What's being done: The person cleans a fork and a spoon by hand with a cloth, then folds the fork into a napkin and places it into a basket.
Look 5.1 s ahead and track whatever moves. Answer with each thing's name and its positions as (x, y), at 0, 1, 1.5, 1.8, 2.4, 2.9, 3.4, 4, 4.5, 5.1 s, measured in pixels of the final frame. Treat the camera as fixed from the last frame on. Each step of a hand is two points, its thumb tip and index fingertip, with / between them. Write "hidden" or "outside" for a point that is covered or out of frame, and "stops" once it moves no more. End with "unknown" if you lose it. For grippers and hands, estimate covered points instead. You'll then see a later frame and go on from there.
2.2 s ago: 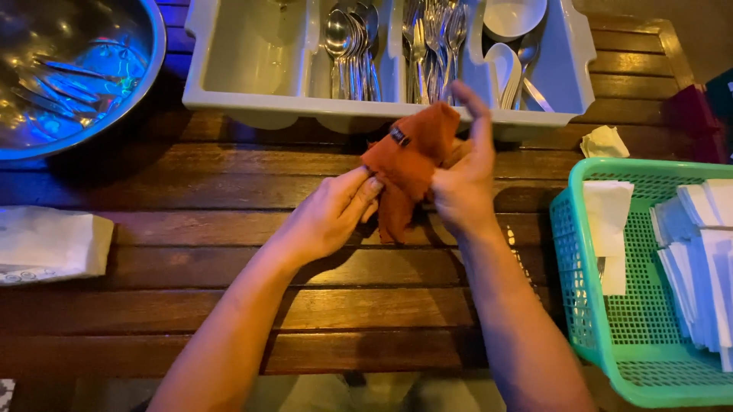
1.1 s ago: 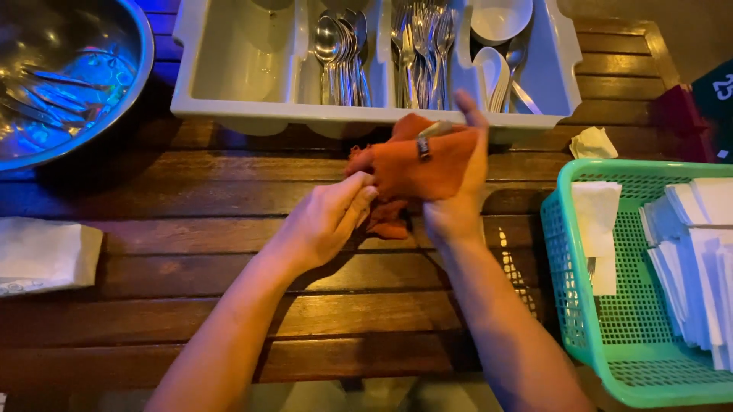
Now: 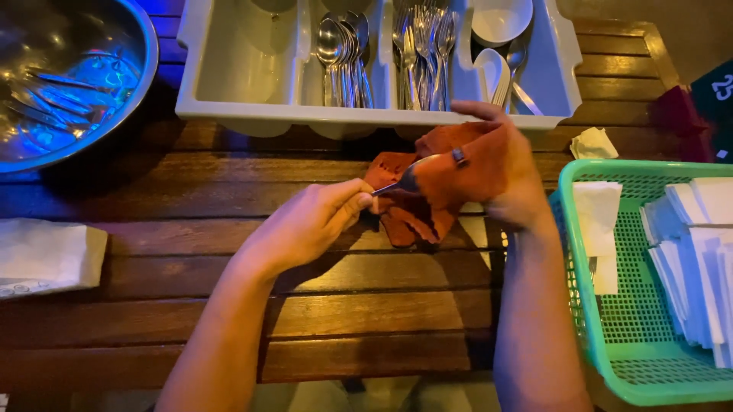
orange cloth: (449, 175) (441, 165) (437, 171) (432, 173) (421, 180) (437, 172) (428, 174) (426, 169) (453, 155) (431, 167)
metal spoon: (396, 187) (396, 171) (399, 189) (395, 193) (387, 196) (396, 192) (389, 187) (389, 174) (397, 179) (395, 179)
left hand: (371, 200)/(370, 214) (378, 191)/(375, 211) (379, 204)/(372, 216) (378, 203)/(362, 219) (373, 197)/(365, 220) (371, 195)/(364, 219) (370, 190)/(365, 218) (374, 187)/(386, 204) (385, 194)/(379, 212) (378, 193)/(385, 206)
right hand: (430, 179)/(445, 110) (432, 138)/(461, 88) (434, 141)/(449, 106) (420, 163)/(433, 122) (407, 182)/(419, 130) (431, 175)/(449, 113) (421, 169)/(440, 112) (412, 158)/(456, 91) (461, 123)/(485, 88) (427, 148)/(458, 100)

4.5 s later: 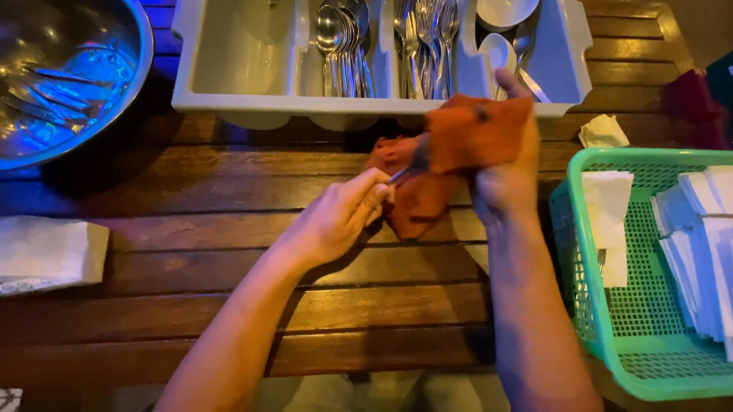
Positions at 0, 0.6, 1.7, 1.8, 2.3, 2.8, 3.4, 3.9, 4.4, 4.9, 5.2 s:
orange cloth: (458, 149) (435, 161) (453, 155) (452, 152) (424, 165) (461, 150) (421, 163) (391, 193) (395, 184) (379, 192) (382, 191)
metal spoon: (401, 174) (398, 174) (435, 141) (432, 138) (424, 126) (440, 144) (417, 120) (359, 161) (368, 181) (322, 153) (316, 145)
left hand: (388, 189)/(382, 208) (381, 188)/(388, 201) (388, 189)/(399, 211) (389, 187)/(402, 208) (392, 187)/(401, 212) (396, 191)/(402, 219) (395, 194)/(393, 217) (339, 152)/(312, 103) (361, 161)/(272, 88) (301, 127)/(194, 91) (288, 124)/(205, 88)
right hand: (466, 115)/(491, 79) (431, 142)/(463, 92) (480, 106)/(498, 79) (450, 125)/(492, 86) (429, 171)/(445, 106) (465, 115)/(500, 79) (440, 128)/(466, 82) (363, 213)/(388, 119) (371, 189)/(399, 107) (356, 213)/(369, 127) (357, 208)/(379, 122)

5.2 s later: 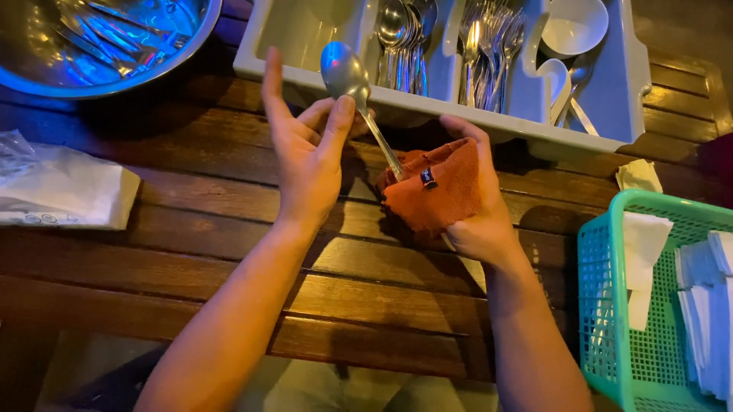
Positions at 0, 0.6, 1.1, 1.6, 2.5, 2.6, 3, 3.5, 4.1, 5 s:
orange cloth: (433, 190) (454, 176) (430, 185) (430, 180) (459, 160) (450, 164) (480, 165) (500, 159) (464, 178) (430, 192)
metal spoon: (376, 132) (346, 99) (384, 125) (391, 139) (415, 123) (427, 130) (455, 164) (469, 183) (414, 152) (402, 148)
left hand: (352, 105)/(276, 53) (352, 105)/(338, 73) (396, 138)/(404, 113) (417, 155)/(418, 124) (409, 153)/(416, 127) (411, 161)/(416, 140) (434, 199)/(435, 180) (430, 206)/(437, 185) (400, 140)/(367, 97) (414, 151)/(414, 136)
right hand: (406, 202)/(442, 121) (445, 164)/(470, 115) (415, 172)/(420, 141) (418, 178)/(439, 134) (447, 175)/(474, 128) (416, 175)/(483, 109) (487, 141)/(535, 114) (524, 130)/(561, 101) (460, 164)/(483, 125) (403, 194)/(435, 122)

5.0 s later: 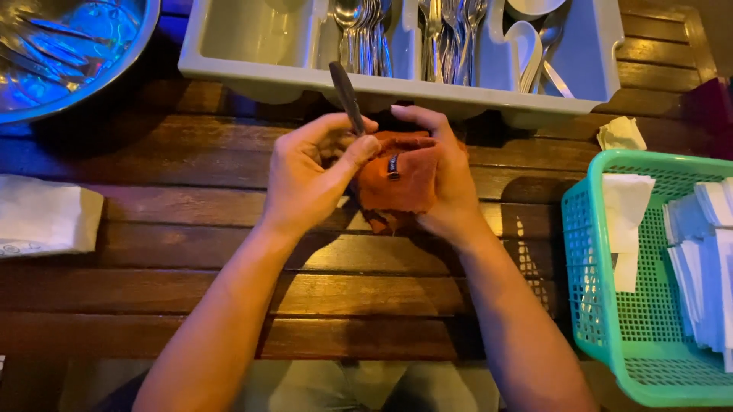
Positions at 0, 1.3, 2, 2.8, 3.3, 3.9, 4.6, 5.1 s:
orange cloth: (399, 177) (390, 195) (397, 183) (426, 156) (461, 143) (469, 144) (517, 123) (433, 148)
metal spoon: (363, 135) (339, 125) (370, 151) (462, 108) (462, 120) (443, 136) (397, 71) (452, 100)
left hand: (375, 137)/(373, 121) (352, 121)/(349, 108) (378, 150)/(377, 133) (389, 151)/(383, 134) (386, 165)/(386, 159) (367, 166)/(368, 156) (336, 131)/(331, 118) (399, 184)/(392, 155)
right hand: (371, 183)/(395, 104) (373, 206)/(372, 124) (384, 184)/(400, 122) (398, 145)/(456, 92) (474, 109)/(528, 79) (494, 106)/(543, 73) (601, 92)/(615, 78) (410, 132)/(445, 97)

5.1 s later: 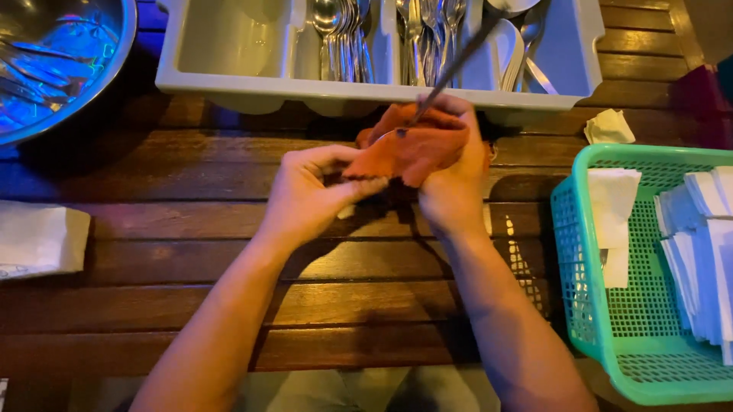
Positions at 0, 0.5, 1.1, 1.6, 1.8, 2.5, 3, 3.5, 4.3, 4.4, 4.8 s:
orange cloth: (412, 151) (374, 186) (362, 177) (362, 205) (365, 189) (372, 181) (365, 184) (374, 180) (372, 180) (361, 194) (362, 208)
metal spoon: (428, 103) (341, 140) (315, 133) (320, 136) (338, 145) (351, 154) (335, 151) (352, 167) (345, 160) (334, 150) (327, 137)
left hand: (381, 188)/(373, 160) (339, 139)/(312, 83) (318, 131)/(263, 75) (326, 137)/(239, 67) (338, 144)/(261, 69) (353, 154)/(264, 71) (339, 149)/(257, 68) (355, 168)/(282, 73) (344, 154)/(284, 85) (335, 146)/(275, 86) (331, 138)/(275, 105)
right hand: (389, 137)/(421, 100) (352, 187)/(370, 140) (361, 190)/(365, 141) (345, 218)/(349, 168) (347, 202)/(354, 157) (349, 196)/(362, 141) (349, 200)/(359, 149) (359, 188)/(373, 141) (348, 200)/(361, 140) (347, 218)/(352, 149) (349, 224)/(348, 163)

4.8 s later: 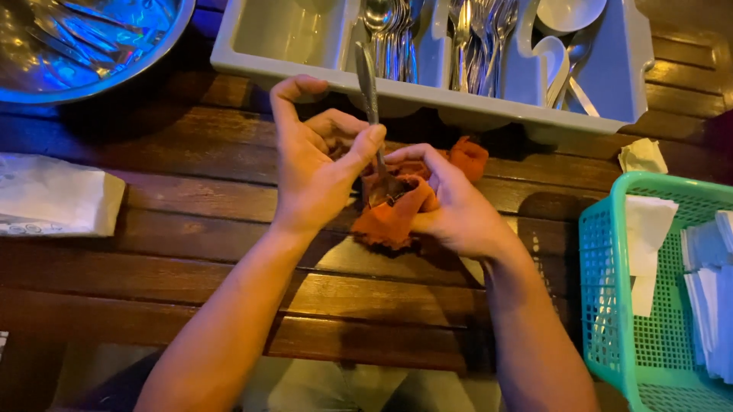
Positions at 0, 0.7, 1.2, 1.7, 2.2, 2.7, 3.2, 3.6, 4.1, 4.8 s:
orange cloth: (399, 206) (390, 200) (402, 190) (431, 178) (449, 158) (436, 164) (447, 160) (441, 164) (467, 151) (457, 154)
metal spoon: (376, 132) (371, 127) (368, 129) (416, 148) (462, 124) (429, 131) (465, 130) (445, 129) (448, 153) (416, 183)
left hand: (381, 133)/(331, 94) (372, 125)/(322, 96) (372, 127)/(327, 91) (405, 153)/(364, 92) (417, 168)/(389, 183) (397, 151)/(387, 136) (417, 174)/(398, 166) (405, 172)/(406, 157) (420, 192)/(414, 179) (419, 203)/(413, 196)
right hand: (386, 220)/(389, 160) (375, 210)/(387, 156) (390, 191)/(401, 139) (408, 168)/(458, 106) (447, 137)/(521, 83) (422, 152)/(471, 90) (443, 139)/(494, 93) (431, 152)/(484, 92) (456, 138)/(540, 92) (433, 153)/(517, 93)

